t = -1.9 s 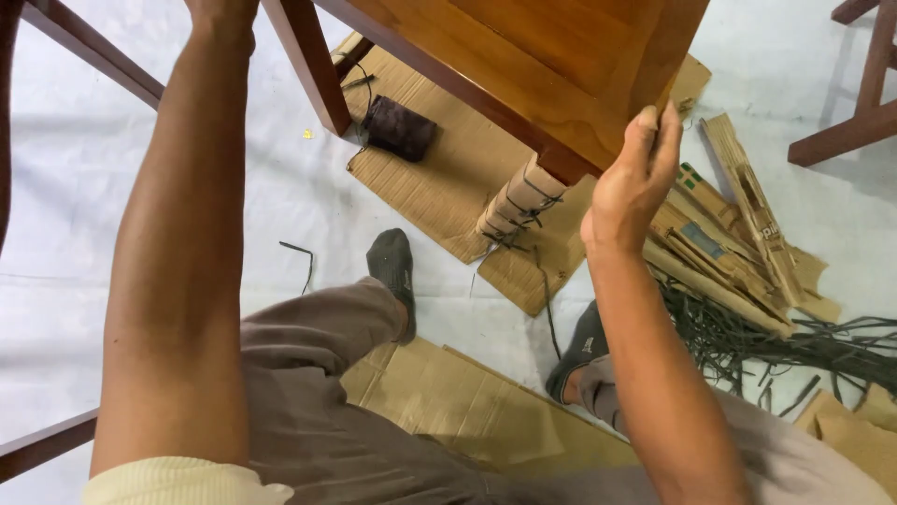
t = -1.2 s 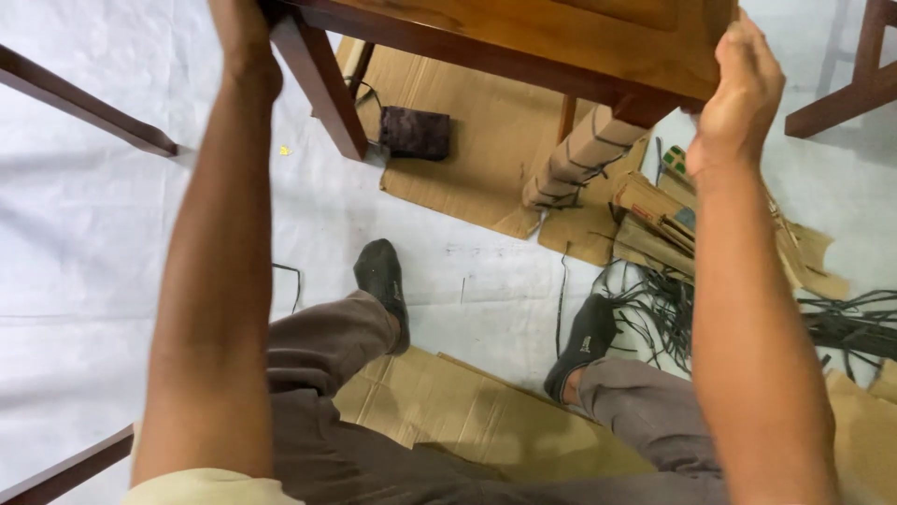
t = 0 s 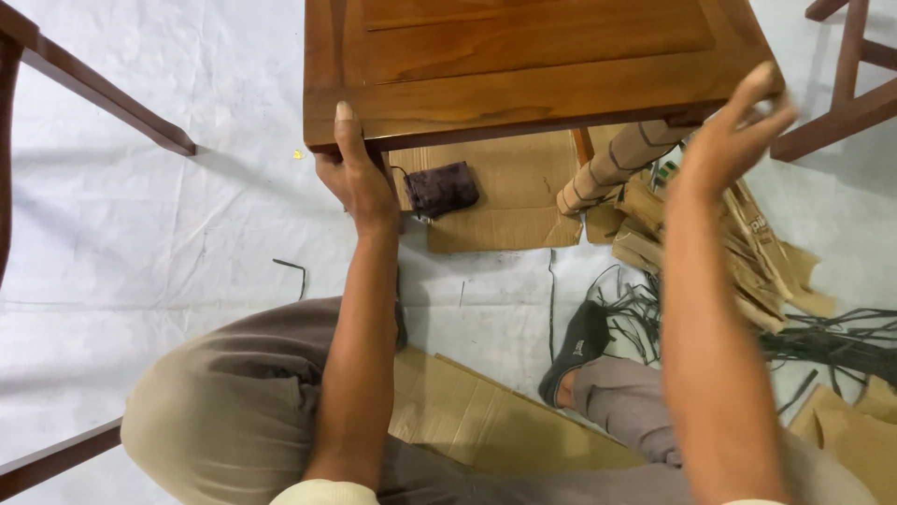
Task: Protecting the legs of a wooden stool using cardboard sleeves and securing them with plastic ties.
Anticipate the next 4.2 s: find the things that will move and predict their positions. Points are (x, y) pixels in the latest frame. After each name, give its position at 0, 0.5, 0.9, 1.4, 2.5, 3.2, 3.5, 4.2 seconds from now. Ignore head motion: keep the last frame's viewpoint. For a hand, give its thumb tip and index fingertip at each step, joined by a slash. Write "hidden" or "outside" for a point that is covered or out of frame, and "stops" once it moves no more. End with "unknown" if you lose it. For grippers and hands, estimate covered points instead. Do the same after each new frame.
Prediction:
wooden stool: (533, 49) (552, 54) (522, 51) (552, 66) (565, 89) (560, 94) (549, 95) (558, 91)
large flat cardboard sheet: (512, 168) (512, 168) (527, 144) (432, 134) (421, 152) stops
narrow cardboard sleeve with black tie loop: hidden hidden hidden (388, 129) (388, 129) (399, 152) (415, 160) (367, 196)
left hand: (339, 111)/(344, 99) (358, 117)/(356, 103) (440, 117)/(413, 98) (450, 175)/(475, 157) (435, 245)/(430, 243) (475, 240)/(466, 229) (484, 230)/(479, 238) (415, 249)/(411, 249)
right hand: (757, 82)/(781, 84) (614, 98)/(653, 88) (674, 34)/(672, 32) (736, 6)/(698, 24) (570, 200)/(591, 179) (579, 215)/(577, 188) (594, 221)/(586, 194) (690, 298)/(663, 268)

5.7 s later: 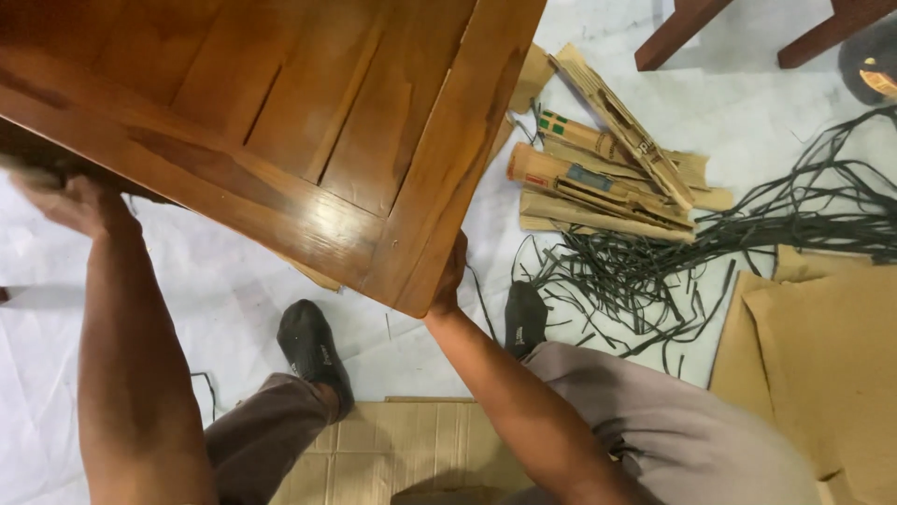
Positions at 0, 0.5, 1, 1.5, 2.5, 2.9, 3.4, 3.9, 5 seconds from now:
wooden stool: (294, 91) (297, 91) (291, 96) (348, 119) (355, 109) (340, 139) (289, 113) (277, 107) (334, 129)
large flat cardboard sheet: (505, 119) (505, 119) (505, 119) (505, 119) (505, 119) (505, 119) (505, 119) (396, 203) (340, 247)
narrow cardboard sleeve with black tie loop: (31, 175) (18, 300) (25, 330) (14, 376) stops
wide corrugated cardboard sleeve: (77, 166) (136, 320) (85, 416) (119, 400) stops
left hand: (74, 175)/(10, 155) (73, 307)/(54, 322) (81, 283)/(32, 301) (295, 282)/(295, 274) (327, 245)/(335, 239) (334, 276)/(357, 256) (270, 255)/(322, 232) (253, 266)/(249, 264) (353, 293)/(352, 300)
right hand: (411, 244)/(415, 230) (443, 225)/(418, 232) (446, 218)/(426, 222) (432, 224)/(442, 199) (442, 221)/(438, 200) (415, 283)/(416, 249) (363, 237)/(353, 213) (336, 218)/(337, 186) (418, 228)/(404, 216)

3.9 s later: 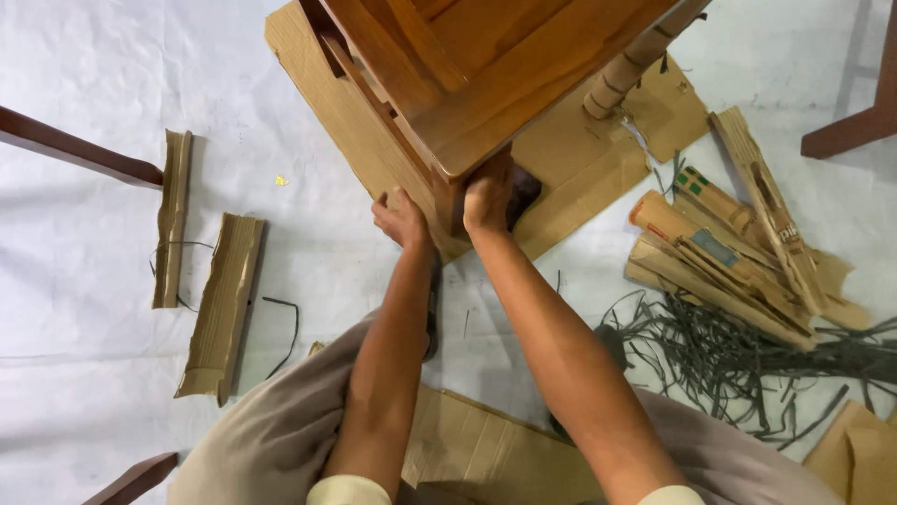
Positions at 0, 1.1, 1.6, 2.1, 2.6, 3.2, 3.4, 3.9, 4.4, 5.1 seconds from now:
wooden stool: (484, 35) (523, 63) (531, 61) (528, 52) stops
large flat cardboard sheet: (540, 154) (473, 183) (516, 201) (522, 220) (517, 193) stops
cardboard sleeve with orange and blue print: (704, 245) (704, 245) (704, 245) (704, 245) (708, 236) (834, 236) (715, 239) (583, 244) (556, 228) (563, 240)
left hand: (391, 183)/(385, 184) (452, 246)/(447, 254) (491, 273)/(487, 283) (531, 294)/(521, 301) (550, 318)/(534, 319) (570, 311)/(560, 312) (589, 277)/(574, 279) (572, 262)/(552, 240) (564, 250)/(544, 190) (560, 268)/(535, 257)
right hand: (486, 150)/(493, 126) (550, 184)/(539, 173) (617, 213)/(592, 202) (661, 252)/(664, 252) (654, 245)/(660, 239) (835, 265)/(884, 262) (777, 260)/(799, 235) (639, 241)/(644, 210) (589, 228)/(594, 203) (596, 255)/(604, 232)

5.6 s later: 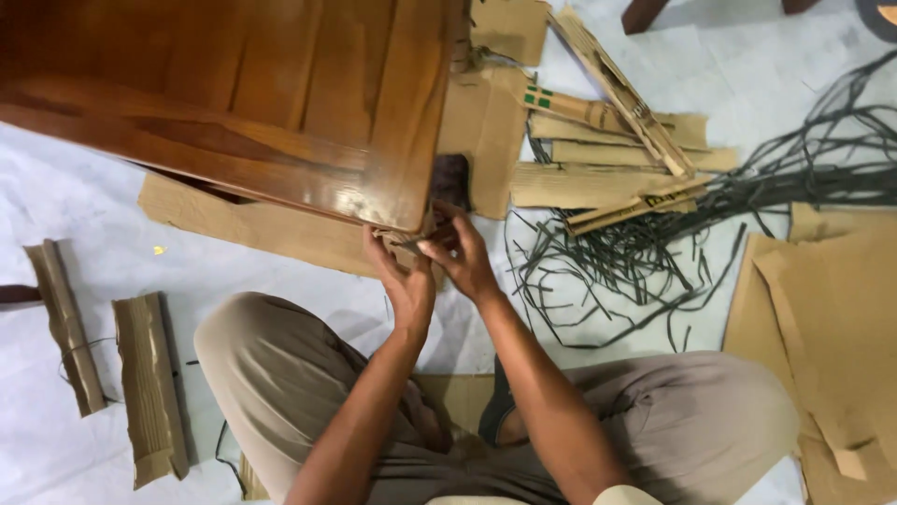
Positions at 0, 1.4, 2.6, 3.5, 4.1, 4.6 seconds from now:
cardboard sleeve with orange and blue print: (411, 244) (407, 229) (400, 238) (386, 245) (387, 254) (379, 260)
black plastic tie: hidden (568, 209) (446, 221) (400, 228) (371, 233) (347, 238)
left hand: (417, 245)/(365, 225) (443, 224)/(408, 201) (433, 244)/(407, 219) (418, 240)/(380, 205) (369, 205)/(380, 207) (305, 241)/(321, 243)
right hand: (423, 245)/(433, 205) (571, 215)/(577, 214) (430, 233)/(419, 202) (388, 255)/(383, 202) (391, 251)/(384, 207) (378, 247)/(389, 201)

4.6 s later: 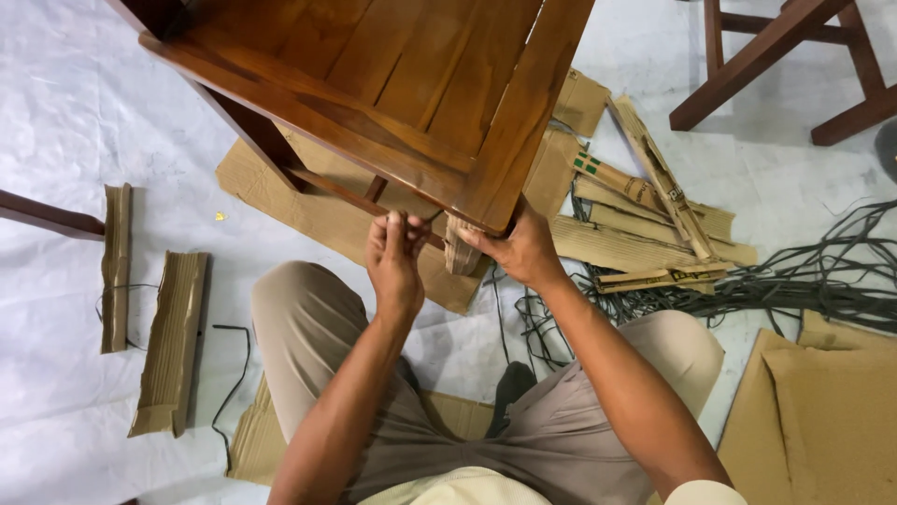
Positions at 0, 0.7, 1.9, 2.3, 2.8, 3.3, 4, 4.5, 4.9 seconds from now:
cardboard sleeve with orange and blue print: (462, 243) (466, 223) stops
black plastic tie: (433, 220) (468, 238) (477, 238) (483, 241) (480, 244) (475, 243) stops
left hand: (393, 215)/(404, 220) (459, 239)/(463, 243) (476, 258)/(465, 238) (483, 263)/(483, 253) (476, 256)/(470, 255) (479, 265)/(472, 258) (447, 238)/(469, 246) (464, 247)/(467, 244) (469, 253)/(470, 244)
right hand: (463, 231)/(480, 197) (483, 231)/(494, 222) (485, 246)/(480, 244) (490, 246)/(484, 244) (491, 250)/(490, 247) (496, 254)/(482, 239) (485, 254)/(485, 243) stops

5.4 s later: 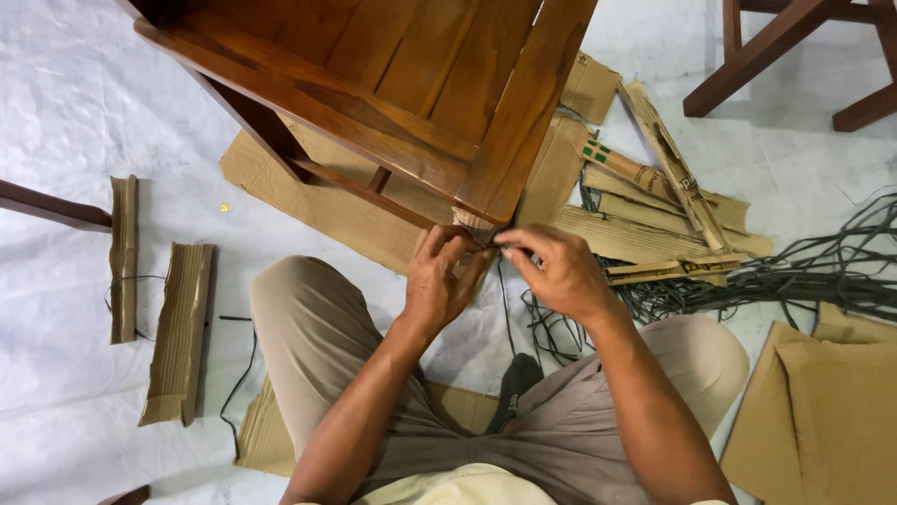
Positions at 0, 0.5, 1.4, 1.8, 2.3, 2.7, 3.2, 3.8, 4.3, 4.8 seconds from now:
black plastic tie: (482, 238) (489, 233) (489, 229) (491, 230) (478, 227) (479, 227) (485, 224) (501, 217) (489, 217) (485, 218)
left hand: (488, 253)/(477, 247) (470, 249)/(466, 246) (456, 252)/(477, 229) (451, 246)/(469, 226) (475, 253)/(470, 248) (475, 242)/(472, 232) (475, 234)/(479, 218) (478, 228)/(476, 217) stops
right hand: (506, 253)/(501, 240) (515, 219)/(523, 212) (512, 236)/(504, 225) (514, 234)/(511, 231) (494, 244)/(485, 235) (486, 242)/(487, 231) (490, 235)/(492, 227) (497, 226)/(500, 222) (488, 231)/(490, 219) (489, 235)/(492, 223)

